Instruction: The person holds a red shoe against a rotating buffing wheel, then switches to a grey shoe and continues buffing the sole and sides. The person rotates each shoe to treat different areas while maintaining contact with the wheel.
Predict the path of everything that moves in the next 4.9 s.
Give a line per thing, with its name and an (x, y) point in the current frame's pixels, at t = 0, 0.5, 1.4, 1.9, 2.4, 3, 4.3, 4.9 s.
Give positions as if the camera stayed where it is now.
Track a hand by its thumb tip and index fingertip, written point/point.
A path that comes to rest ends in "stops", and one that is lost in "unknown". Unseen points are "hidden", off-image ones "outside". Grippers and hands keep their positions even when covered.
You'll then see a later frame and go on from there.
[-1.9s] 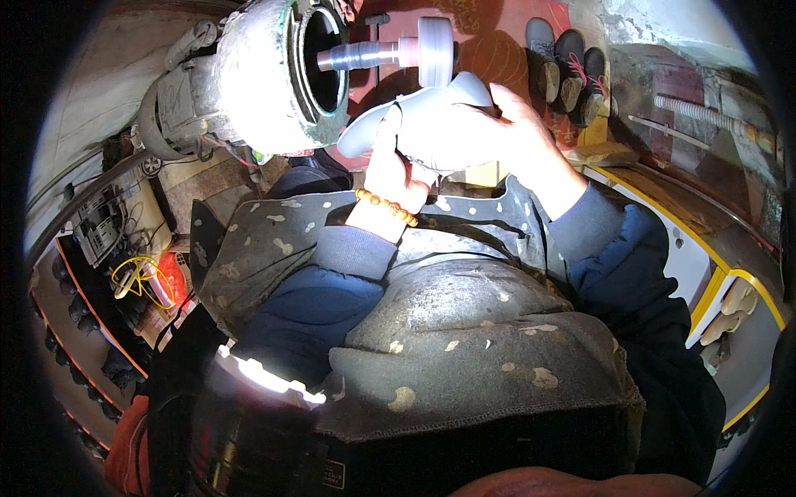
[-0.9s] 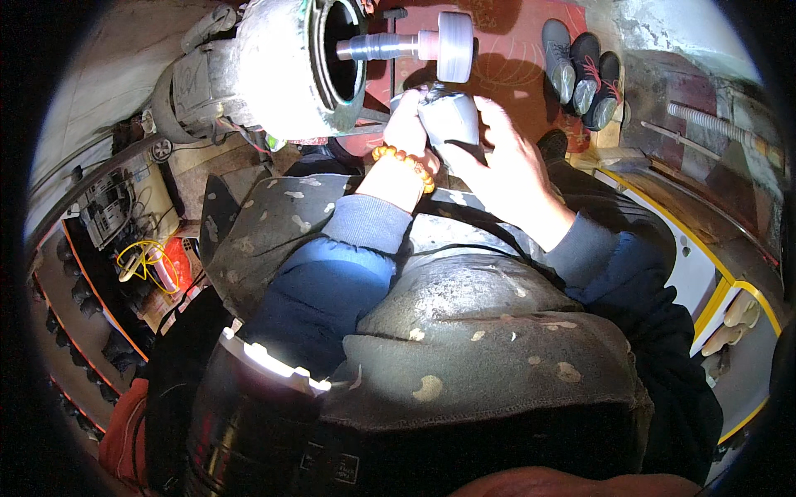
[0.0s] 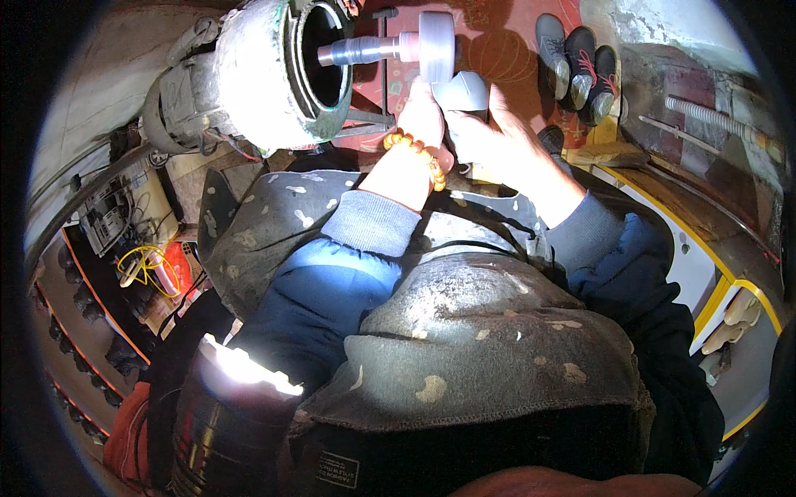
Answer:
grey lace-up shoe: (461, 99) (448, 107) (442, 112) (478, 140) (491, 122) (489, 112) (458, 120) (472, 117)
left hand: (418, 76)/(456, 77) (410, 87)/(450, 84) (458, 112)/(455, 98) (467, 104)/(482, 99) (458, 112)/(460, 98) (445, 95)/(451, 90) (411, 112)/(416, 98) (434, 120)/(439, 102)
right hand: (449, 117)/(477, 96) (438, 134)/(469, 78) (424, 138)/(470, 70) (549, 73)/(523, 88) (581, 74)/(553, 88) (576, 62)/(554, 80) (540, 61)/(513, 74) (558, 64)/(534, 70)

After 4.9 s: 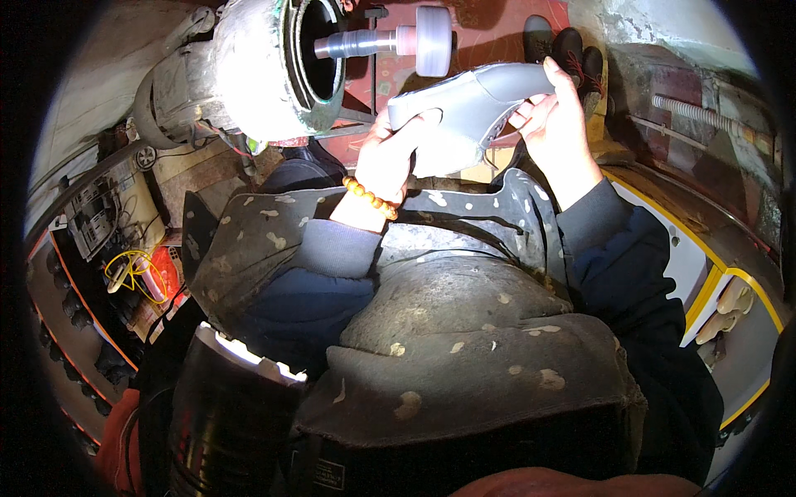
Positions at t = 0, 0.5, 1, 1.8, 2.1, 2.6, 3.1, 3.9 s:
grey lace-up shoe: (463, 114) (458, 107) (443, 126) (431, 123) (435, 121) (430, 126) (430, 132) (417, 145)
left hand: (426, 117)/(430, 100) (417, 98)/(422, 84) (405, 123)/(408, 105) (387, 118)/(391, 104) (391, 118)/(396, 104) (387, 126)/(390, 115) (386, 141)/(392, 127) (375, 166)/(387, 153)
right hand: (548, 62)/(524, 69) (548, 57)/(519, 64) (530, 69)/(495, 80) (519, 64)/(489, 79) (525, 63)/(492, 77) (510, 60)/(483, 74) (506, 57)/(481, 76) (474, 69)/(456, 84)

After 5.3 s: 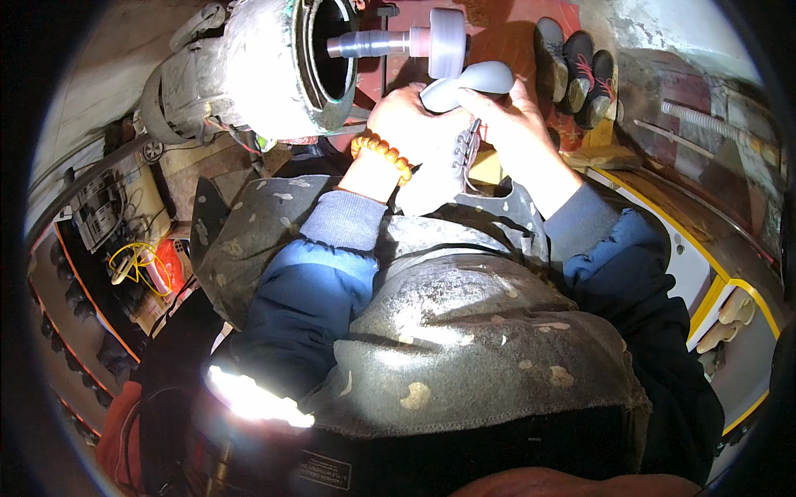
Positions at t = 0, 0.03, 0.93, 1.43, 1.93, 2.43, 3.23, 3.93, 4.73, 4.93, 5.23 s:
grey lace-up shoe: (450, 137) (450, 137) (452, 138) (448, 123) (464, 112) (466, 105) (458, 107) (441, 109) (494, 110) (497, 106) (491, 103)
left hand: (466, 115)/(442, 98) (464, 116)/(440, 99) (456, 126)/(448, 110) (454, 136)/(440, 110) (470, 122)/(453, 91) (473, 115)/(453, 92) (473, 122)/(457, 92) (458, 116)/(460, 92) (481, 102)/(465, 83) (478, 95)/(472, 82) (467, 93)/(466, 80)
right hand: (465, 97)/(475, 77) (463, 97)/(473, 78) (448, 108)/(466, 80) (432, 132)/(468, 81) (435, 122)/(468, 92) (436, 110)/(465, 84) (429, 128)/(483, 80) (424, 136)/(465, 81) (516, 141)/(523, 81) (517, 140)/(524, 81) (513, 138)/(517, 79)

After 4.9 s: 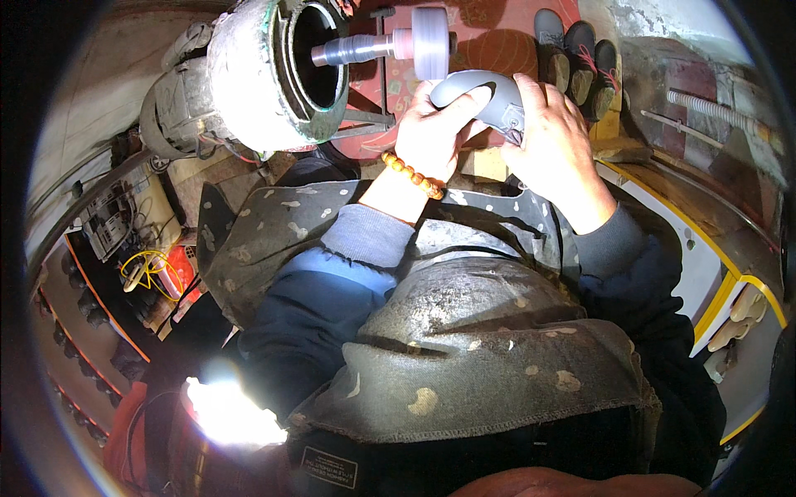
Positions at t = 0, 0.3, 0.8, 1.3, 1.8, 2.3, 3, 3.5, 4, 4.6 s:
grey lace-up shoe: (495, 103) (489, 100) (493, 99) (478, 99) (483, 108) (515, 115) (500, 111) (506, 106) (494, 106) (493, 105)
left hand: (474, 93)/(469, 79) (463, 92)/(462, 78) (464, 94)/(464, 77) (448, 99)/(440, 81) (434, 112)/(435, 87) (445, 99)/(450, 82) (421, 103)/(428, 83) (426, 102)/(433, 82) (411, 113)/(426, 87) (412, 109)/(430, 83)
right hand: (518, 137)/(522, 76) (514, 135)/(515, 74) (522, 127)/(519, 67) (513, 128)/(500, 62) (498, 119)/(525, 57) (562, 82)/(556, 86) (541, 69)/(541, 72) (543, 65)/(552, 65) (531, 64)/(542, 63) (529, 59)/(537, 58)

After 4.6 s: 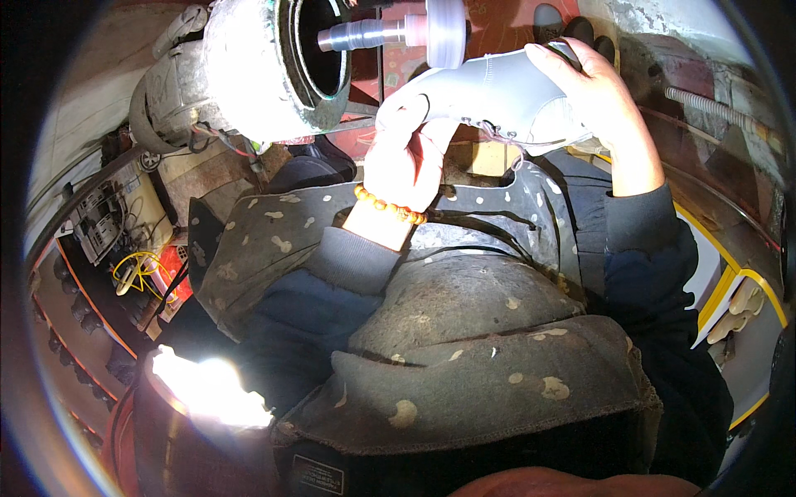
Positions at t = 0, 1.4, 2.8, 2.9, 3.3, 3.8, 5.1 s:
grey lace-up shoe: (498, 97) (481, 105) (465, 169) (473, 179) (464, 168) (465, 165) (476, 159)
left hand: (415, 99)/(433, 74) (390, 117)/(401, 91) (444, 107)/(478, 113) (452, 111)/(487, 118) (430, 102)/(462, 98) (460, 125)/(467, 98) (425, 87)/(465, 87)
right hand: (534, 51)/(541, 51) (508, 71)/(509, 60) (522, 153)/(500, 102) (500, 161)/(484, 94) (473, 165)/(486, 78) (470, 162)/(483, 71) (474, 137)/(476, 69)

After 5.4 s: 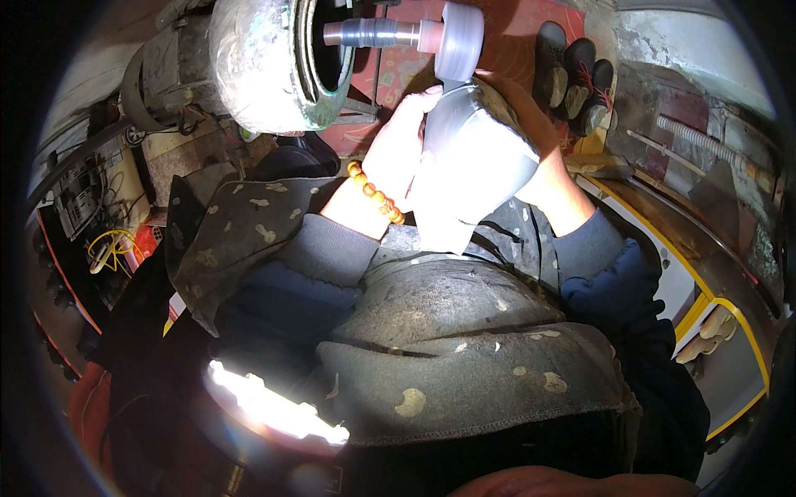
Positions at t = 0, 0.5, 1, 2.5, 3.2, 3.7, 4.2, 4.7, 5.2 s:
grey lace-up shoe: (473, 164) (479, 162) (474, 157) (465, 163) (461, 136) (452, 123) (442, 157) (459, 175) (477, 135)
left hand: (431, 90)/(464, 87) (437, 95)/(466, 95) (438, 101)/(463, 106) (445, 105)/(471, 95) (423, 99)/(444, 96) (417, 104)/(434, 96) (420, 107)/(458, 110) (451, 114)/(511, 140) (414, 104)/(448, 112)
right hand: (463, 153)/(485, 75) (467, 149)/(481, 80) (520, 114)/(487, 98) (518, 109)/(486, 78) (516, 120)/(495, 95) (496, 123)/(497, 88) (477, 151)/(483, 120) (544, 102)/(496, 127) (571, 86)/(541, 86)

